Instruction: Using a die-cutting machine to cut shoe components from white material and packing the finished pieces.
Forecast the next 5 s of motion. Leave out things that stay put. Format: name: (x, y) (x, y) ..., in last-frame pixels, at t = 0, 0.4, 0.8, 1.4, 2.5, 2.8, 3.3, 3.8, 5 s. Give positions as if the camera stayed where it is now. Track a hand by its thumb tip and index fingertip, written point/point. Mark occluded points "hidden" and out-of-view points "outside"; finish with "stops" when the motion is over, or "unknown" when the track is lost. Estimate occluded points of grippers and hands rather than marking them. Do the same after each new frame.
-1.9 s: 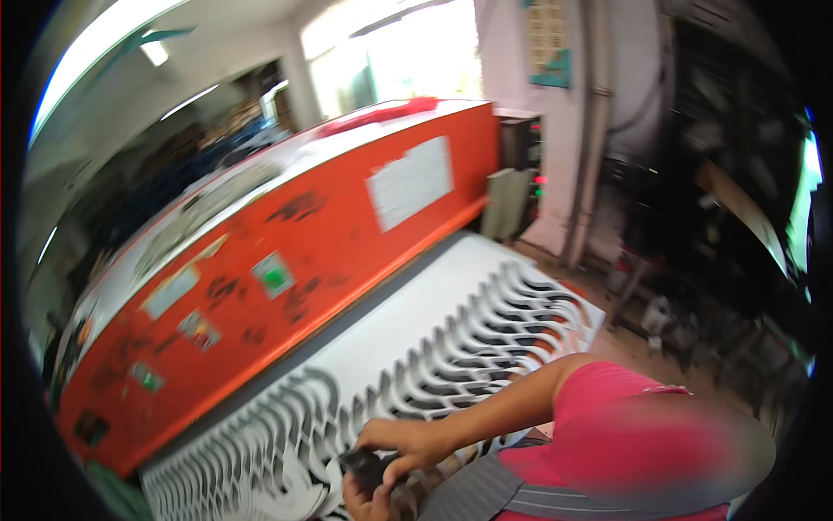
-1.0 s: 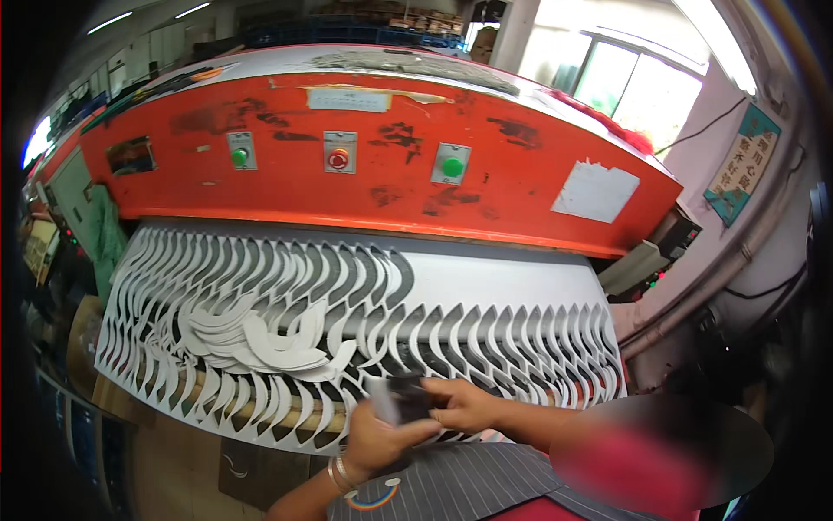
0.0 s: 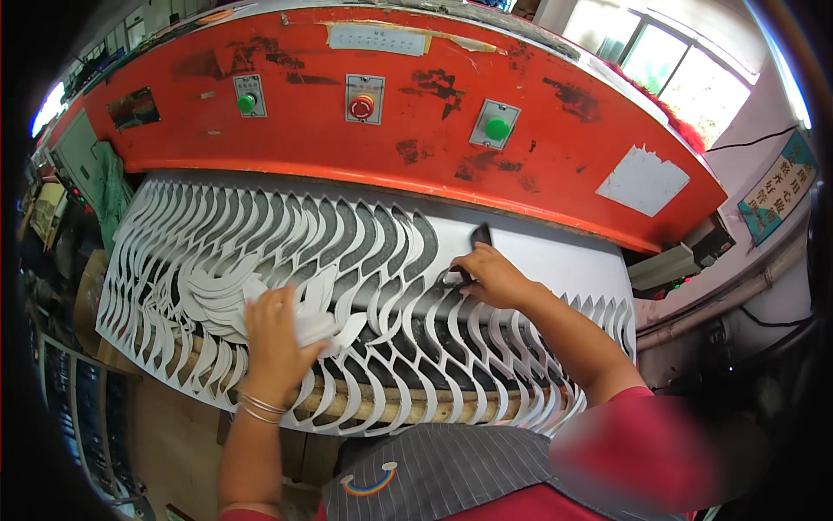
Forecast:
curved black metal cutting die: (472, 254) (438, 237) (447, 234) (446, 249) (446, 249) (446, 249) (438, 237) (507, 298) (485, 401)
large white sheet with curved cutouts: (377, 293) (377, 293) (377, 293) (377, 293) (371, 309) (376, 301) (383, 293) stops
left hand: (324, 334)/(296, 292) (429, 294)/(416, 261) (439, 277)/(427, 257) (414, 253)/(388, 223) (369, 403)/(360, 404) (373, 396)/(362, 400) (375, 391)/(364, 393) (392, 388)/(381, 363) (519, 438)/(500, 407)
right hand: (468, 288)/(459, 262) (454, 264)/(433, 243) (451, 271)/(455, 214) (468, 237)/(484, 188) (470, 449)/(459, 398) (461, 432)/(457, 393) (442, 261)/(436, 254) (495, 322)/(502, 296) (480, 428)/(464, 404)

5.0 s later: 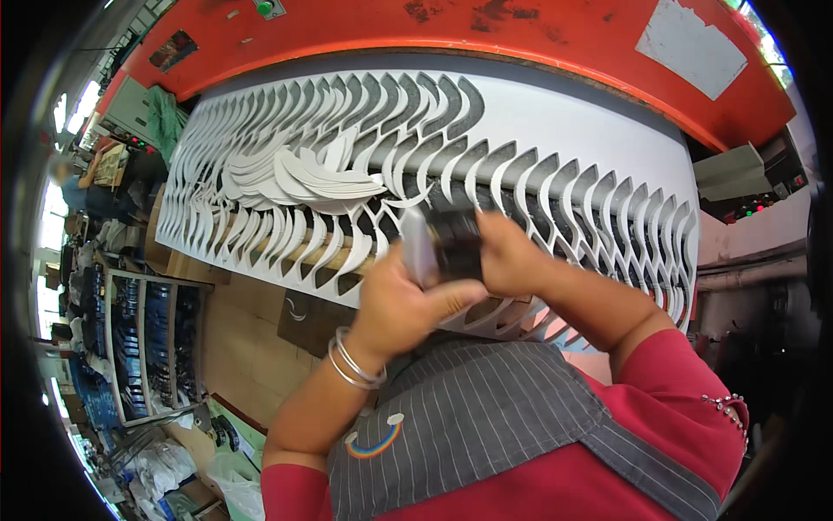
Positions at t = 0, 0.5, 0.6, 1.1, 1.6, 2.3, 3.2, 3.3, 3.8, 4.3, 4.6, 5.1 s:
curved black metal cutting die: (454, 241) (450, 186) (489, 180) (682, 230) (583, 163) (552, 130) (479, 93) (481, 92) (484, 100) (467, 82) hidden hidden
large white sheet with curved cutouts: (410, 169) (410, 169) (410, 169) (410, 169) (410, 169) (410, 169) (410, 169) (410, 169) (420, 160) (403, 116) (403, 116) (417, 153)
sliding cutting board with wooden edge: (397, 202) (397, 202) (397, 202) (397, 202) (397, 202) (397, 202) (397, 202) (397, 202) (410, 193) (376, 37) (376, 37) (402, 150)
small stack of curved white pieces: (416, 245) (420, 239) (452, 256) (302, 188) (312, 207) stops
left hand: (478, 289)/(463, 246) (419, 211)/(426, 220) (445, 236)/(441, 241) (349, 224)/(317, 188) unknown
right hand: (441, 272)/(424, 235) (479, 218)/(462, 221) (523, 210)/(489, 215) (691, 228)/(671, 230) (595, 178)/(585, 158) (543, 166)/(557, 148) (498, 137)/(507, 117) (498, 137)/(507, 116) (500, 136)/(506, 111) outside (480, 1)/outside (554, 267)/(530, 212)

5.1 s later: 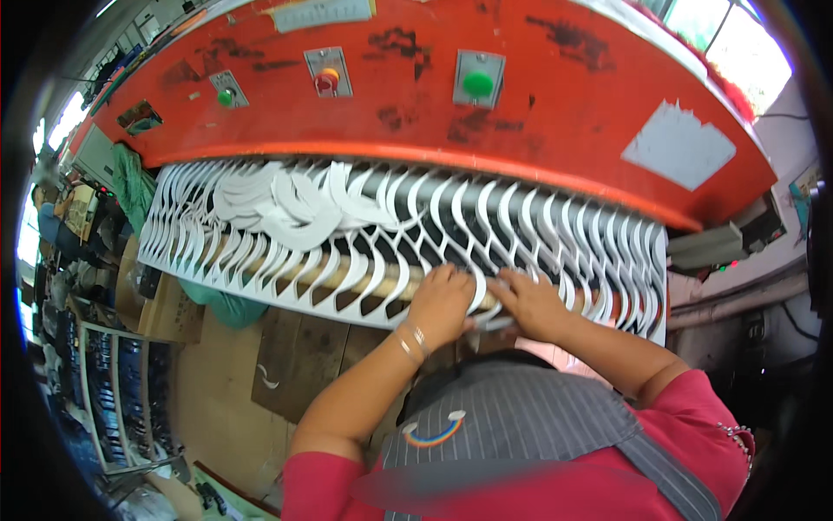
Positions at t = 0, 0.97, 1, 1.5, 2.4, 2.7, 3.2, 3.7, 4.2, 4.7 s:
curved black metal cutting die: hidden (459, 187) (461, 191) (504, 306) (445, 292) (466, 312) (532, 228) (475, 184) (480, 178) (481, 177)
sliding cutting board with wooden edge: (391, 241) (402, 264) stops
small stack of curved white pieces: hidden hidden hidden hidden (387, 282) (432, 284) (317, 249) (365, 237) stops
left hand: (470, 329)/(470, 295) (432, 245)/(429, 224) (431, 244)/(428, 223) (499, 337)/(506, 304) (464, 321)/(459, 298) (448, 312)/(449, 307) (321, 266)/(301, 253) (473, 230)/(461, 204) (476, 222)/(467, 200) (476, 219)/(466, 197)
right hand: (512, 328)/(493, 289) (468, 208)/(456, 196) (472, 212)/(460, 197) (513, 329)/(500, 284) (463, 321)/(448, 285) (464, 321)/(470, 284) (530, 239)/(533, 213) (489, 205)/(473, 192) (490, 210)/(492, 177) (489, 206)/(496, 178)

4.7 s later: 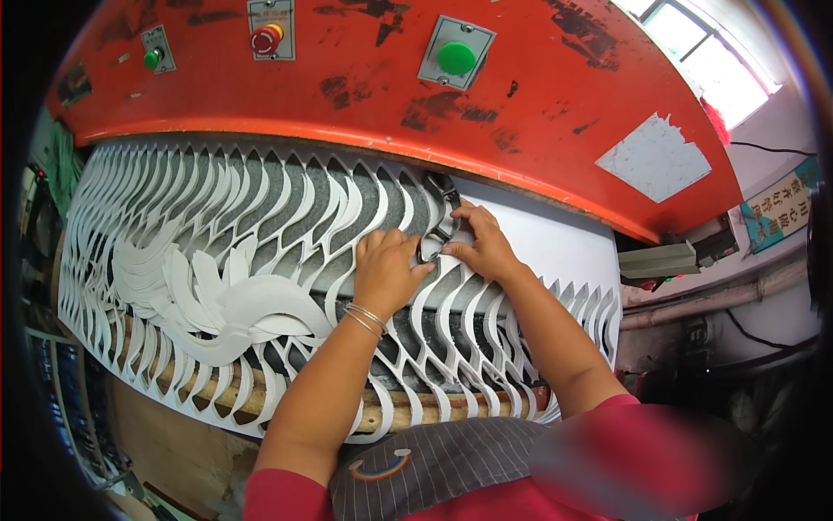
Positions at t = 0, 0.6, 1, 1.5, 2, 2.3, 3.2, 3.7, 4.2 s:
curved black metal cutting die: (442, 215) (459, 247) (459, 247) (459, 247) (459, 247) (437, 246) (515, 483) (498, 436) (606, 332)
large white sheet with curved cutouts: (345, 267) (345, 267) (345, 267) (335, 292) (344, 257) stops
sliding cutting board with wooden edge: (338, 322) (338, 322) (338, 322) (330, 339) stops
small stack of curved white pieces: hidden hidden hidden hidden hidden hidden hidden (302, 356) (246, 333)
left hand: (430, 269)/(416, 240) (169, 118)/(133, 120) (180, 180)/(166, 149) (472, 457)/(460, 416) (467, 393)/(445, 370) (427, 310)/(408, 270) (490, 489)/(501, 452) (442, 413)/(437, 392) (254, 363)/(278, 359)
right hand: (446, 251)/(455, 214) (464, 110)/(490, 96) (474, 132)/(505, 114) (494, 438)/(482, 404) (493, 402)/(474, 377) (434, 260)/(424, 248) (486, 467)/(468, 428) (475, 433)/(441, 382) (555, 321)/(538, 306)

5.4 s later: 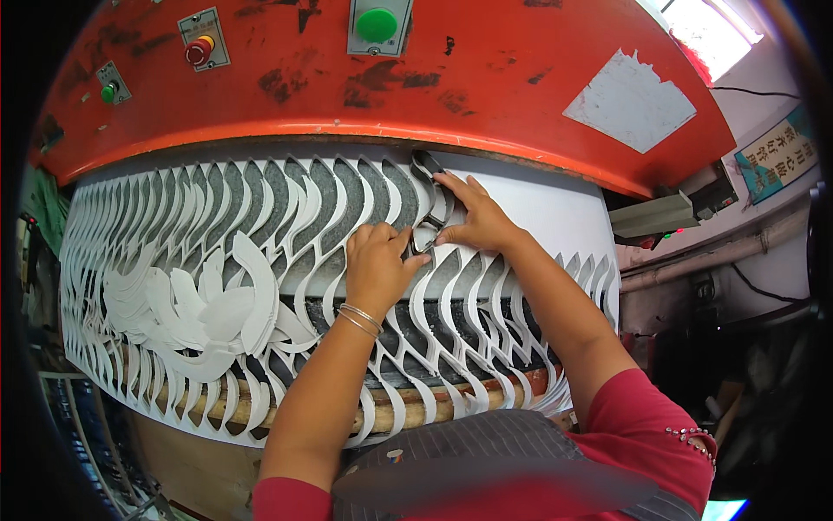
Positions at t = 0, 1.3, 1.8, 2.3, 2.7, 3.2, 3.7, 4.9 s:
curved black metal cutting die: (432, 202) hidden hidden (431, 258) (424, 216) (524, 483) outside outside
large white sheet with curved cutouts: (338, 274) (338, 274) (321, 326) (251, 296) stops
sliding cutting board with wooden edge: (338, 332) (338, 332) (326, 329) (289, 322) stops
left hand: (425, 260)/(409, 232) (109, 221)/(96, 201) (434, 455)/(418, 438) (420, 386)/(405, 362) (422, 296)/(408, 264) (536, 459)/(537, 418) outside/(548, 511) outside

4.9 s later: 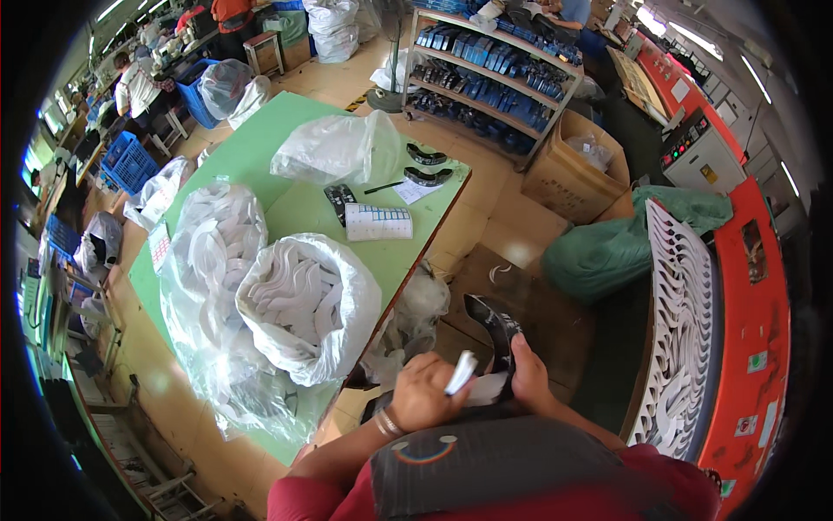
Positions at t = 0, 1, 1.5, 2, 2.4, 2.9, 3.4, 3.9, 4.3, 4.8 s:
curved black metal cutting die: (498, 335) (431, 154) (455, 151) stops
large bunch of curved white pieces: (669, 391) (669, 391) (669, 391) (669, 391) (668, 389) (674, 391) (671, 389) (668, 377) (671, 393) (693, 400)
left hand: (465, 378)/(450, 376) (384, 354)/(359, 351) (379, 336)/(372, 322) (487, 284)/(491, 276) (647, 334)/(650, 324) (676, 351)/(681, 332) (680, 358)/(687, 329) (689, 374)/(687, 345) (681, 401)/(694, 378) (702, 402)/(710, 375)
right hand: (522, 335)/(499, 351) (432, 169)/(440, 161) (479, 199)/(482, 188) (637, 327)/(640, 316) (678, 405)/(675, 419) (687, 407)/(685, 405) (695, 407)/(688, 407) (681, 382)/(688, 385) (675, 411)/(679, 401) (693, 412)/(694, 404)

